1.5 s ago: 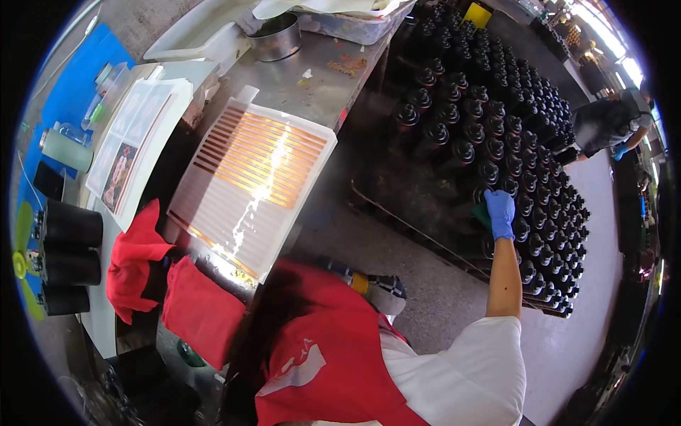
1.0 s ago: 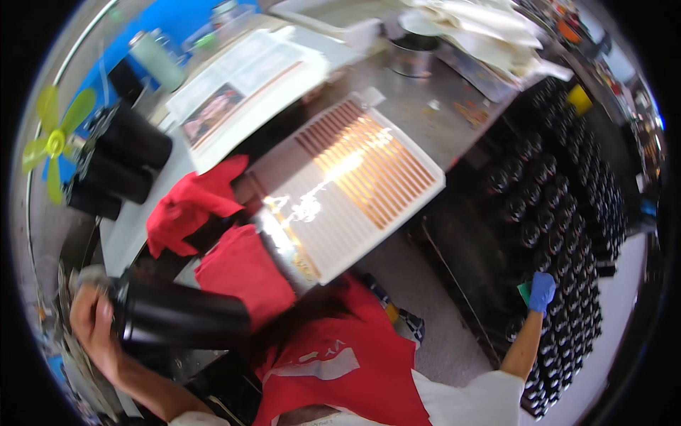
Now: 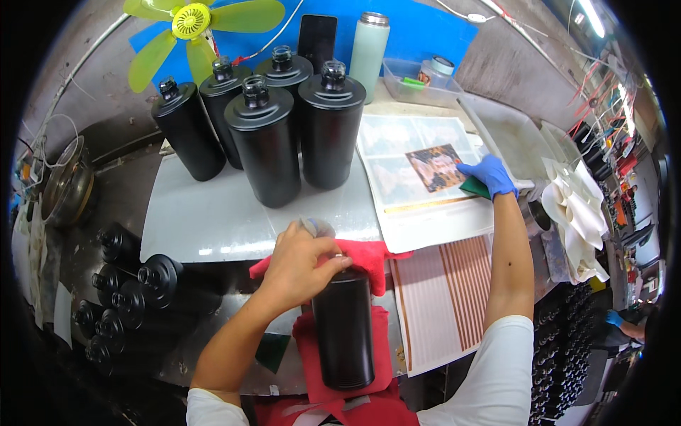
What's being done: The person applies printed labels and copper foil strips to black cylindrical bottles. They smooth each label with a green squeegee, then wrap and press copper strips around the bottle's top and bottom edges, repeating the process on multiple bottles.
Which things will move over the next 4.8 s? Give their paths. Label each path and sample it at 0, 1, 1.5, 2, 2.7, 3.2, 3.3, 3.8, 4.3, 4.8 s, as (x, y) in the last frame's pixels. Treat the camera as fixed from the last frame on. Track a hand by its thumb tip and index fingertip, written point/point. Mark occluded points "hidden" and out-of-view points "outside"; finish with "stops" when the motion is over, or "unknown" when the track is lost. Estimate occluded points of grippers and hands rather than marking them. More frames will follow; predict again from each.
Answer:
printed decorative label: (437, 167) (440, 201) (350, 360) (343, 338) stops
green squeegee: (475, 187) (477, 278) (403, 367) (392, 341) (396, 371) (395, 395) (397, 393) (375, 404) (380, 376) (406, 345)
left hand: (345, 263)/(333, 256) (343, 348)/(304, 292) (316, 342)/(324, 322) (313, 298)/(314, 299) (318, 343)/(311, 332) (322, 366)/(316, 369) (319, 367)/(315, 364) (330, 358)/(306, 307) (337, 334)/(307, 287) (279, 358)/(260, 336)
right hand: (458, 168)/(482, 168) (463, 220)/(464, 203) (365, 331)/(361, 310) (366, 297)/(368, 297) (372, 336)/(374, 331) (371, 364)/(376, 365) (373, 361)/(377, 360) (359, 374)/(376, 321) (352, 334)/(370, 277) (402, 349)/(409, 322)

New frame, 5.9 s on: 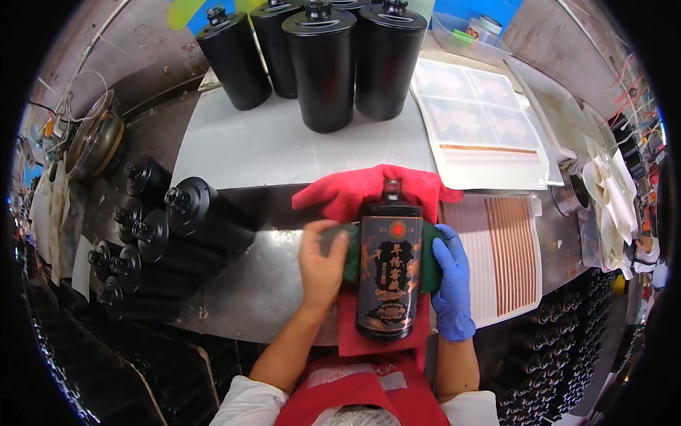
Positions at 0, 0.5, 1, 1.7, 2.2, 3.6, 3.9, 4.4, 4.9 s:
green squeegee: (431, 258) (432, 276) (412, 277) (434, 229) (431, 174) (422, 222) (384, 353) (523, 205) (514, 254)
green squeegee: (344, 250) (347, 279) (371, 306) (310, 278) (294, 298) stops
copper foil strip: (488, 149) (488, 149) (488, 149) (488, 149) (488, 149) (488, 149) (488, 149) (474, 152) (483, 164)
left hand: (342, 234)/(336, 225) (349, 265)/(338, 253) (374, 291)/(358, 274) (304, 269)/(292, 259) (369, 326)/(353, 278) (379, 324)/(357, 288) (384, 333)/(343, 259) (392, 335)/(354, 263) (389, 331)/(351, 264)
right hand: (433, 242)/(433, 230) (435, 266)/(439, 248) (412, 277)/(431, 252) (434, 232)/(446, 224) (433, 179)/(437, 167) (426, 237)/(427, 215) (403, 368)/(395, 361) (529, 173)/(525, 153) (514, 221)/(517, 215)

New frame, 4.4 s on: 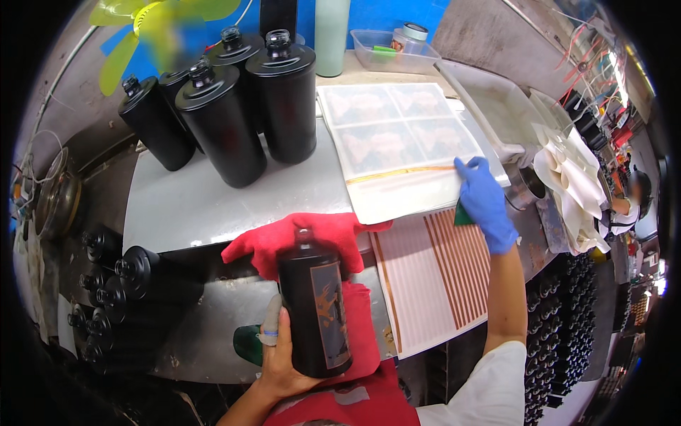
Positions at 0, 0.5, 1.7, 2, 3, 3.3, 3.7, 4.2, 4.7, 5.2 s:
printed decorative label: (330, 314) (327, 314) (330, 307) (330, 307) (330, 307) (330, 307) (330, 307) (310, 317) (297, 321) hidden
green squeegee: (464, 214) (457, 269) (471, 409) (454, 348) (396, 286) (395, 286) (401, 280) (398, 284) (386, 294) (388, 294)
copper foil strip: (402, 171) (407, 185) (364, 394) (365, 331) (327, 262) (328, 262) (329, 257) (316, 260) (305, 264) (306, 265)
left hand: (339, 368)/(283, 310) (336, 364)/(281, 311) (355, 368)/(373, 336) (316, 340)/(320, 340) (283, 265)/(273, 258) (287, 260)/(271, 265) (365, 379)/(340, 329) (337, 382)/(279, 335) (327, 381)/(285, 329) (330, 375)/(321, 347)
right hand: (466, 180)/(458, 160) (452, 236)/(454, 230) (414, 382)/(395, 370) (398, 322)/(389, 308) (354, 254)/(356, 253) (353, 255)/(356, 254) (357, 249)/(360, 250) (351, 251)/(354, 253) (334, 259)/(339, 261) (337, 259)/(340, 261)

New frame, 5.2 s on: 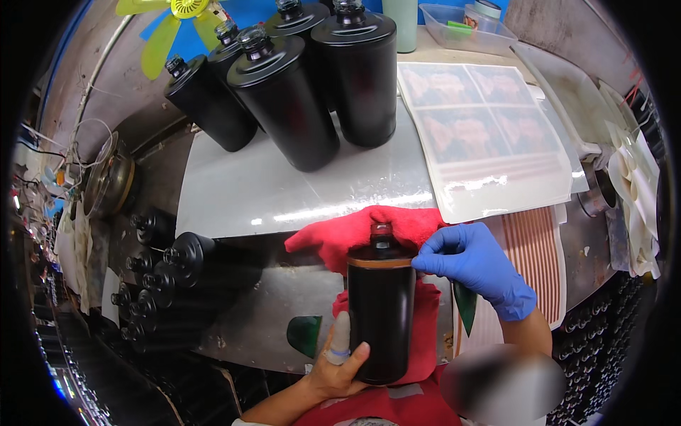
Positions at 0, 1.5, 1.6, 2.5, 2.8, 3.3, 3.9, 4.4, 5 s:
printed decorative label: hidden (412, 318) (413, 319) (378, 318) (370, 308) hidden hidden (392, 309) (393, 305)
green squeegee: (465, 306) (469, 296) (473, 289) (444, 268) (425, 267) (403, 263) (418, 266) (460, 369) (446, 384)
left hand: (382, 377)/(381, 348) (386, 259)/(341, 206) (389, 259)/(340, 205) (392, 391)/(354, 322) (395, 385)/(370, 332) (405, 370)/(411, 338) (398, 375)/(383, 331) (385, 375)/(345, 316) (380, 370)/(349, 313)
right hand: (417, 261)/(419, 262) (475, 274)/(465, 260) (476, 275)/(470, 253) (439, 260)/(449, 231) (423, 258)/(432, 229) (413, 259)/(422, 230) (423, 255)/(433, 228) (467, 337)/(480, 334) (463, 352)/(455, 359)

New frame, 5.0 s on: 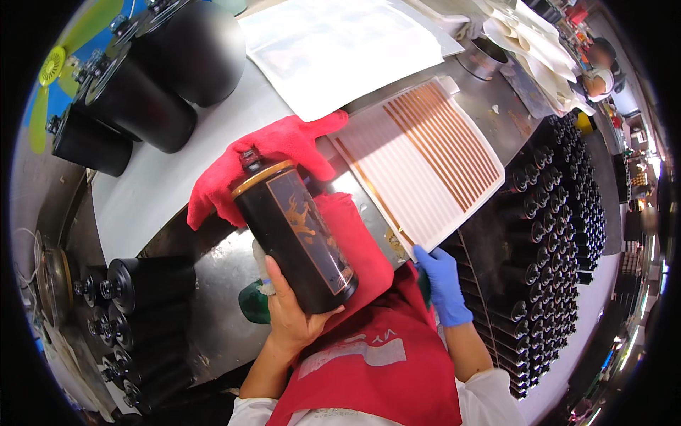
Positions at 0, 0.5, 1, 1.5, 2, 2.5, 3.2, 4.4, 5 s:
printed decorative label: (310, 231) (317, 218) (317, 218) (317, 218) (317, 218) (318, 223) (289, 242) (280, 227) hidden
green squeegee: (424, 286) (453, 325) (510, 279) (481, 228) (481, 223) (473, 222) (448, 253) (434, 259) (430, 298)
copper foil strip: (375, 194) (386, 224) (420, 305) (389, 257) (393, 255) (392, 254) (371, 273) (380, 264) (355, 297)
left hand: (339, 301)/(266, 256) (377, 331)/(331, 275) (363, 351)/(361, 349) (318, 314)/(315, 314) (322, 311)/(314, 314) (327, 306)/(298, 299) (336, 308)/(266, 272) (354, 288)/(333, 240) (356, 301)/(287, 257)
right hand: (420, 248)/(418, 259) (434, 283)/(434, 279) (487, 246)/(488, 247) (457, 196)/(460, 202) (459, 192)/(460, 198) (450, 191)/(452, 197) (421, 223)/(422, 225) (408, 230)/(409, 232) (393, 276)/(396, 274)

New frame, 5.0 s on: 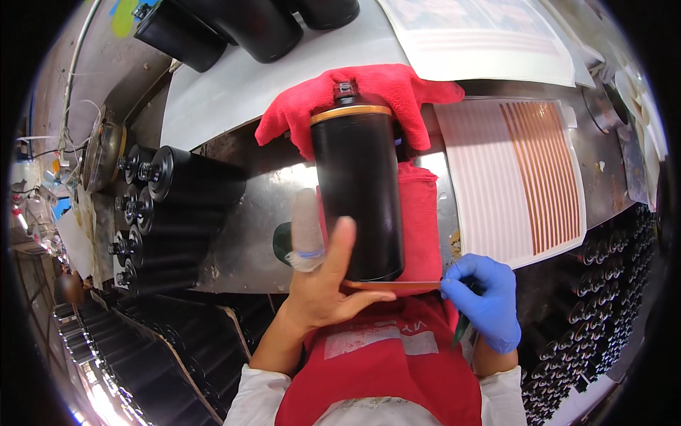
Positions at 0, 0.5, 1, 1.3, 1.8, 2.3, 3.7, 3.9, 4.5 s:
green squeegee: (461, 326) (458, 310) (450, 303) (444, 307) (431, 312) (431, 311) (402, 336) (407, 331) (452, 306)
copper foil strip: (392, 285) (402, 278) (383, 282) (372, 285) (384, 281) (382, 279) (371, 282) stops
left hand: (391, 290)/(345, 211) (374, 270)/(380, 214) (395, 280)/(371, 212) (383, 299)/(319, 211) (375, 279)/(344, 204) (379, 281)/(343, 201) (386, 284)/(365, 209) (389, 289)/(368, 210) (379, 277)/(352, 200)
right hand: (439, 283)/(444, 283) (441, 264)/(442, 263) (431, 258)/(433, 255) (424, 261)/(424, 257) (412, 263)/(412, 260) (411, 259)/(412, 257) (393, 285)/(400, 281) (400, 281)/(406, 278) (440, 250)/(440, 251)

